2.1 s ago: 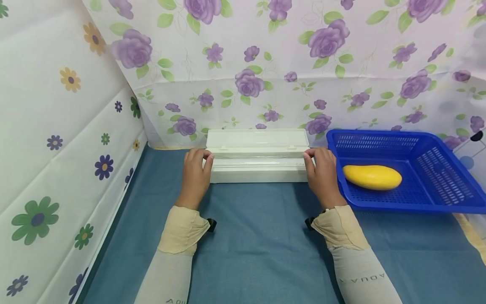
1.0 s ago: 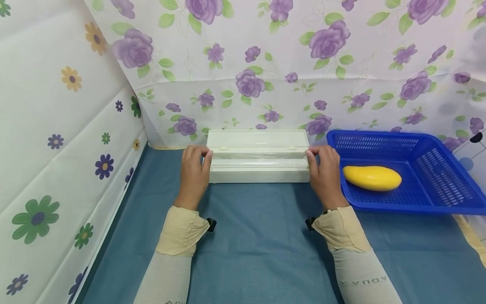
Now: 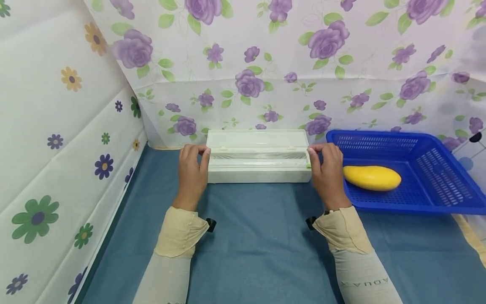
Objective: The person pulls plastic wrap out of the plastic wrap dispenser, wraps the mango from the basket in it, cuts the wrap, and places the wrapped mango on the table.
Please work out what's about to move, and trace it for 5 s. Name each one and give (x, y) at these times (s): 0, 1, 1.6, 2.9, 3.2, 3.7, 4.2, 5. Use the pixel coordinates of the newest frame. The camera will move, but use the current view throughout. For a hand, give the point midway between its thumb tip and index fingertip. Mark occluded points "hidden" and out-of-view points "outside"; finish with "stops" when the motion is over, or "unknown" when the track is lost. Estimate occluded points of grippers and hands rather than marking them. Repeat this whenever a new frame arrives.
left hand: (207, 151) (205, 149) (204, 147) (202, 146) (201, 146) (199, 145) (197, 145) (193, 152)
right hand: (306, 150) (309, 148) (312, 147) (317, 145) (318, 145) (321, 145) (323, 145) (325, 149)

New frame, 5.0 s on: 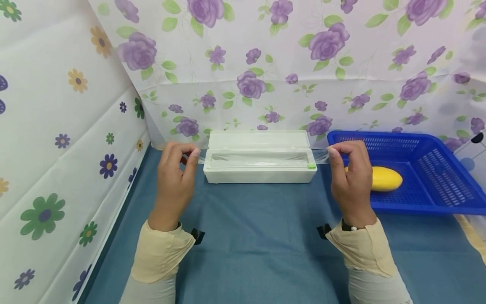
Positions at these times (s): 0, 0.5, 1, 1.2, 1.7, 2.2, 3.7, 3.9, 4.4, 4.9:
clear plastic wrap sheet: (263, 156) (262, 167) (261, 181) (261, 187) (262, 198) (262, 205) stops
left hand: (196, 152) (198, 170) (196, 194) (197, 204) (200, 223) (204, 237) (211, 231) (212, 230) stops
right hand: (325, 149) (325, 166) (325, 191) (323, 202) (320, 223) (314, 236) (308, 230) (318, 220) (346, 193) (357, 182)

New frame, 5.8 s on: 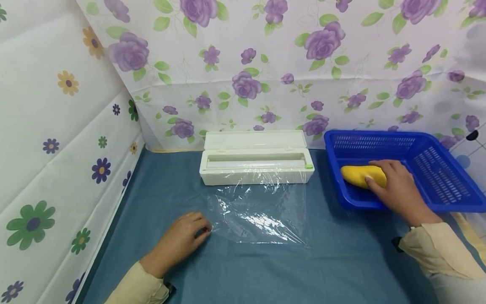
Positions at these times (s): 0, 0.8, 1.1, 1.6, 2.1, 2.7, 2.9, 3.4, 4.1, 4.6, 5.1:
yellow mango: (368, 177) (366, 175) (366, 176) (366, 176) (365, 175) (365, 174) (365, 171) (368, 165) (364, 159) (353, 157) (342, 160)
right hand: (361, 171) (358, 170) (357, 172) (360, 176) (362, 176) (361, 174) (361, 172) (365, 166) (361, 160) (350, 159) (339, 161)

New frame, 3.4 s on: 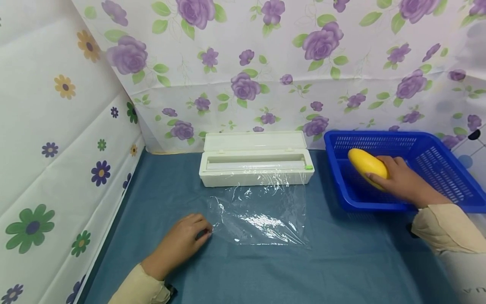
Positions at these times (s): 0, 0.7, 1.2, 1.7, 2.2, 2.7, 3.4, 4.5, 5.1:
yellow mango: (368, 165) (364, 159) (353, 158) (342, 161) (330, 165) (309, 173) (285, 186) (260, 197) (259, 201)
left hand: (210, 232) (209, 234) (209, 236) (209, 239) (208, 241) (209, 243) (209, 241) (213, 239) (214, 238)
right hand: (365, 166) (361, 160) (350, 160) (339, 162) (326, 166) (306, 174) (283, 187) (259, 197) (257, 200)

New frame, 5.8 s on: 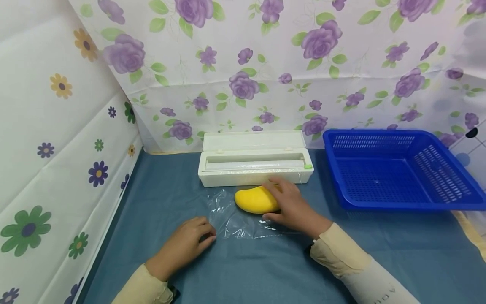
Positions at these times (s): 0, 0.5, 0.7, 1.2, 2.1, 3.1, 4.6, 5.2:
clear plastic wrap sheet: (256, 217) (256, 217) (257, 217) (258, 217) (259, 215) (259, 202) (245, 199) (246, 198)
left hand: (214, 235) (213, 236) (213, 236) (213, 237) (213, 235) (211, 216) (210, 202) (210, 196)
right hand: (260, 199) (286, 208) (294, 219) (302, 233) (305, 228) (304, 207) (261, 197) (261, 193)

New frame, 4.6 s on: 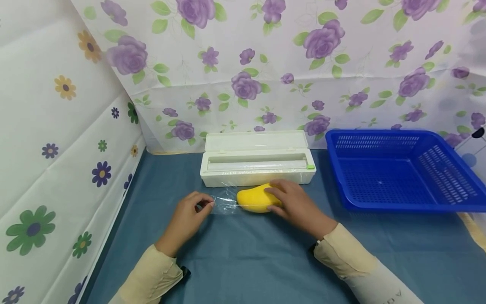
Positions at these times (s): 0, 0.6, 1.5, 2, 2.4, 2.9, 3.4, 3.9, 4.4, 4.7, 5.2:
clear plastic wrap sheet: (247, 199) (248, 198) (245, 198) (245, 194) (245, 192) (244, 188) (243, 183) (243, 179) stops
yellow mango: (261, 198) (262, 198) (261, 197) (261, 196) (261, 194) (260, 192) (260, 190) (259, 187) (262, 192) (263, 191) (262, 188)
left hand: (212, 202) (212, 196) (200, 189) (252, 210) (260, 208) (259, 205) (258, 197) (257, 190) (261, 191) (261, 192) (261, 186)
right hand: (263, 197) (263, 193) (262, 192) (262, 190) (262, 188) (260, 185) (261, 181) (260, 185) (264, 187) (261, 191) (263, 192)

